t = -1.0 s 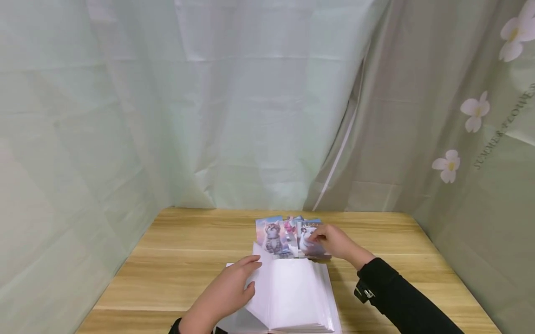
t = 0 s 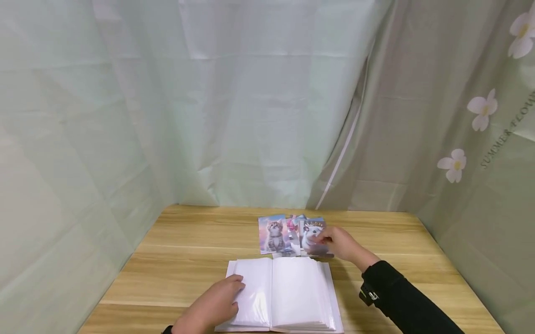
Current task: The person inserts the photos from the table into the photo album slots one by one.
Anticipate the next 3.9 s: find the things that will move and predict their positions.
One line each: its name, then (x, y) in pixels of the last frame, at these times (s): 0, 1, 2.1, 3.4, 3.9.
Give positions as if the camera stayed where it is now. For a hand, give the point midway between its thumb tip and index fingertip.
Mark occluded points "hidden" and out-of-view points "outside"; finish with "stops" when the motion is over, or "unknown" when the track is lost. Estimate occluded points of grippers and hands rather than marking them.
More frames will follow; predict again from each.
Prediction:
photo of a white hamster with a crown: (315, 237) (317, 238) (314, 238) (316, 233) (312, 221)
left hand: (228, 297) (232, 301) (234, 301) (240, 302) (248, 305)
right hand: (310, 244) (317, 230) (306, 230) (311, 214) (309, 202)

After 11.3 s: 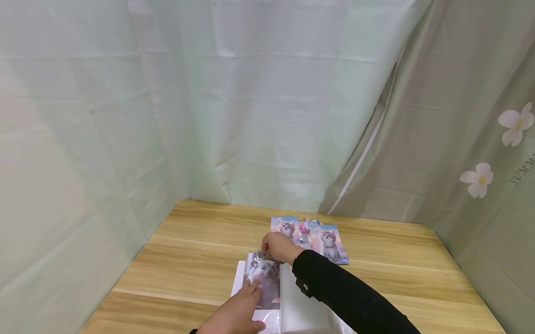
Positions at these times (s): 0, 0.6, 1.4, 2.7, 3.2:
photo of a white hamster with a crown: (263, 280) (263, 282) (262, 292) stops

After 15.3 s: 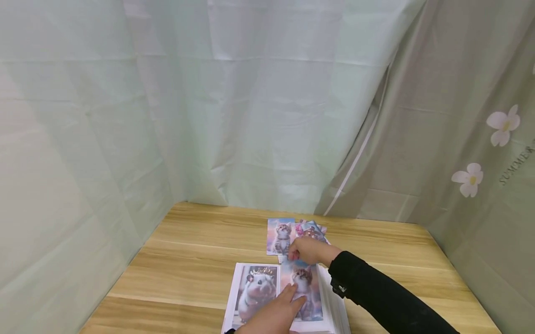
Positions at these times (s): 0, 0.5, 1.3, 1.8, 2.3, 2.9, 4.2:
pastel photo of a gray kitten: (301, 289) (301, 292) (301, 296) (302, 296) (301, 293) (294, 270) hidden
left hand: (296, 320) (295, 319) (296, 319) (298, 318) (298, 315) (296, 295) (235, 288)
right hand: (287, 259) (285, 262) (289, 265) (286, 264) (295, 250) (308, 241) (321, 243)

